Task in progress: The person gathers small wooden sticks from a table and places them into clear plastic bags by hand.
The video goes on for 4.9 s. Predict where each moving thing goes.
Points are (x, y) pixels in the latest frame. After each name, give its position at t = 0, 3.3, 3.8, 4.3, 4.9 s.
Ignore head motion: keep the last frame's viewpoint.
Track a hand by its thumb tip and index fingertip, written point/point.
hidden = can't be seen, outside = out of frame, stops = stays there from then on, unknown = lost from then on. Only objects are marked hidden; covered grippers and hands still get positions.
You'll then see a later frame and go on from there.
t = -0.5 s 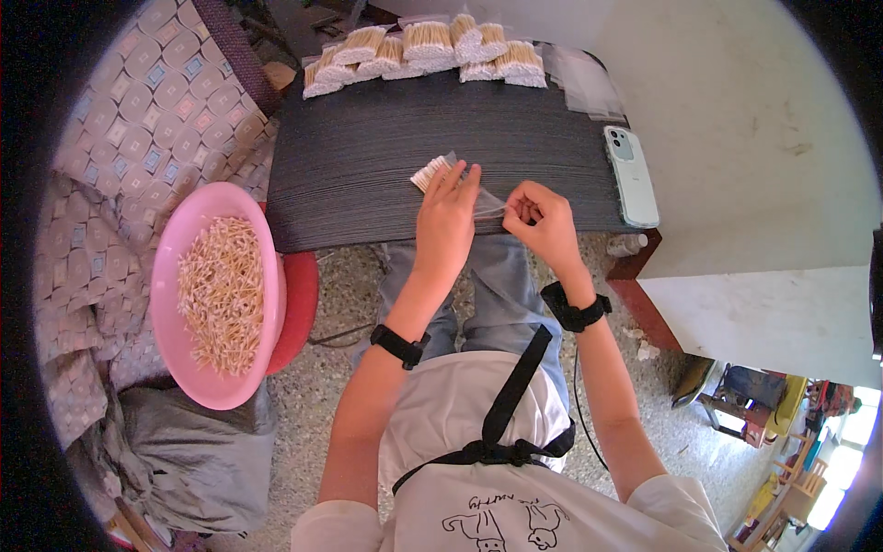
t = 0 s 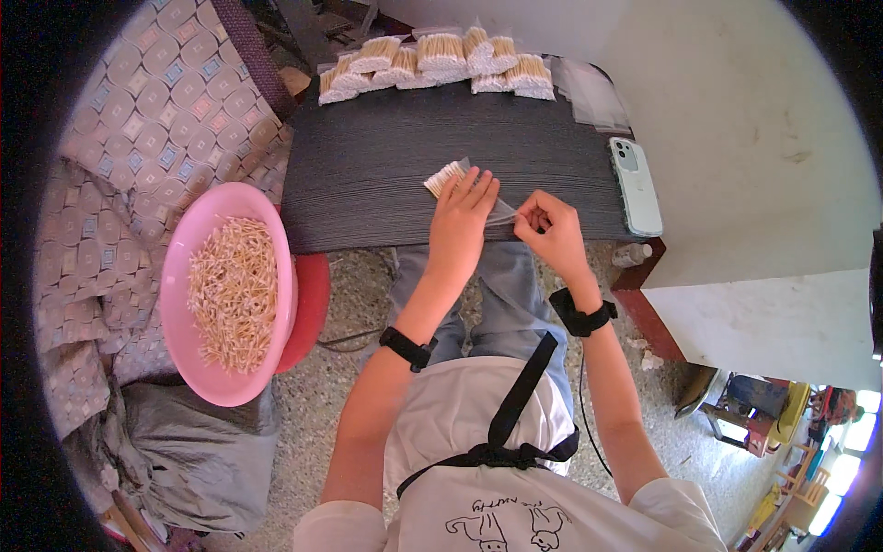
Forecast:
left hand: (475, 213)/(494, 178) (498, 206)/(505, 183) (497, 206)/(504, 185) (491, 209)/(499, 186) (489, 206)/(495, 180)

